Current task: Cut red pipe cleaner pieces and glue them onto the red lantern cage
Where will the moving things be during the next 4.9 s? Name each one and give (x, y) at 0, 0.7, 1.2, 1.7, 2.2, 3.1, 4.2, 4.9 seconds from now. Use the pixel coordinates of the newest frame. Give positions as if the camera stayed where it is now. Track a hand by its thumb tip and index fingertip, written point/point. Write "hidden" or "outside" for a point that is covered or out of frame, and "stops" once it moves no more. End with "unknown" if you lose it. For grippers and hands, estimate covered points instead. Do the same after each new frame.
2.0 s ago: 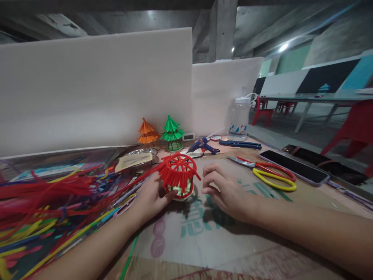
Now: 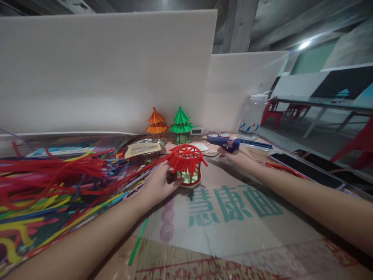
red pipe cleaner lantern cage: (186, 164) (180, 160) stops
blue hot glue gun: (224, 143) (236, 174) (235, 173) (233, 174) stops
left hand: (181, 177)/(181, 166) (175, 175)/(180, 169) (173, 176)/(179, 167) (174, 177)/(180, 166) (174, 177)/(180, 169) (174, 176)/(180, 167) stops
right hand: (219, 147)/(220, 152) (221, 181)/(225, 178) (222, 179)/(225, 173) (221, 180)/(222, 174) (221, 180)/(221, 174) (220, 181)/(219, 173) stops

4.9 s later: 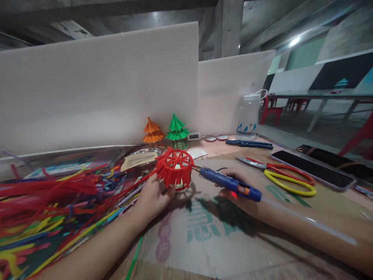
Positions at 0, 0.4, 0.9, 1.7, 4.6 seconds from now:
blue hot glue gun: (229, 184) (228, 182) (228, 182) (237, 156) (204, 146)
left hand: (171, 184)/(176, 175) (170, 186)/(176, 179) (171, 185)/(176, 177) (173, 180)/(174, 170) (176, 187)/(167, 180)
right hand: (218, 191)/(217, 180) (218, 191)/(217, 178) (217, 189)/(216, 179) (225, 164)/(225, 156) (200, 202)/(201, 205)

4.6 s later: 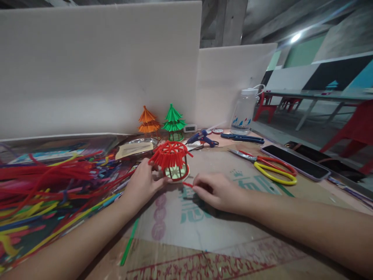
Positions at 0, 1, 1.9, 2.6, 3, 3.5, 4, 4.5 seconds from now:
short red pipe cleaner piece: (189, 185) (186, 188) (186, 190) (186, 187) (192, 175) (192, 174) (189, 177) (199, 160)
left hand: (171, 175)/(163, 169) (182, 191)/(182, 193) (179, 191)/(179, 194) (180, 190)/(178, 194) (166, 173)/(163, 172) (175, 174)/(174, 162) (182, 176)/(181, 165) (177, 178)/(177, 169)
right hand: (194, 188)/(195, 192) (189, 192)/(184, 191) (192, 192)/(190, 192) (193, 190)/(193, 192) (197, 180)/(197, 183) (197, 179)/(197, 183) (195, 182)/(193, 184) (204, 167)/(208, 174)

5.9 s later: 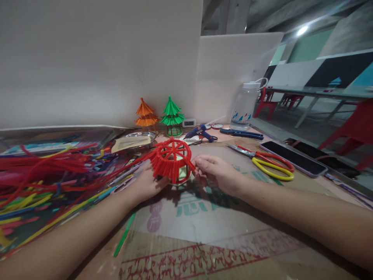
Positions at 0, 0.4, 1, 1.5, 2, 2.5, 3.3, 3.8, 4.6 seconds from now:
red pipe cleaner lantern cage: (173, 161) (174, 162) (175, 162) (176, 163) (177, 164) (177, 163) (177, 165) (175, 166) (169, 169)
left hand: (172, 174)/(173, 173) (173, 176)/(175, 174) (173, 176)/(174, 172) (174, 176)/(176, 170) (177, 176)/(180, 163) (178, 177)/(180, 166) (179, 176)/(177, 168) unknown
right hand: (193, 159)/(195, 171) (187, 170)/(194, 177) (187, 168)/(194, 174) (200, 164)/(192, 164) (192, 174)/(181, 159) (191, 173)/(182, 159) (196, 176)/(191, 154) (206, 145)/(203, 146) (200, 153)/(197, 152)

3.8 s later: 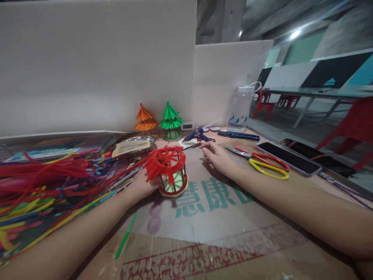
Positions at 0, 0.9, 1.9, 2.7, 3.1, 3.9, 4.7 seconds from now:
red pipe cleaner lantern cage: (173, 169) (168, 171) hidden (125, 117) (131, 120) (130, 120) (135, 121)
right hand: (204, 148)/(201, 149) (198, 156)/(196, 154) (207, 154)/(204, 149) (168, 145)/(169, 145) (171, 152)/(172, 147) (174, 154)/(168, 157) (173, 170)/(173, 172)

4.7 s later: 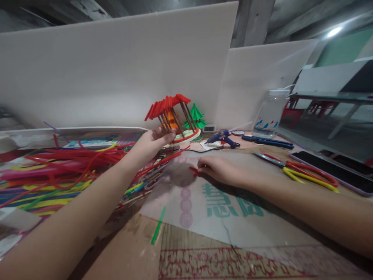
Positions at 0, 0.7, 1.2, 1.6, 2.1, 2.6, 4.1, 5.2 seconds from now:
red pipe cleaner lantern cage: (174, 120) (207, 162) (213, 170) (213, 170) (213, 168) (197, 152) stops
blue hot glue gun: (222, 138) (222, 138) (222, 138) (222, 138) (219, 138) hidden (249, 173) (244, 178)
left hand: (179, 134)/(176, 133) (205, 174)/(202, 168) (208, 180)/(210, 165) (210, 180)/(210, 167) (210, 180)/(209, 169) (195, 167)/(196, 158) (193, 165)/(197, 159) (191, 165)/(192, 157)
right hand: (199, 170)/(199, 172) (234, 156)/(226, 161) (232, 167)/(225, 170) (236, 146)/(236, 136) (221, 144)/(223, 140) unknown

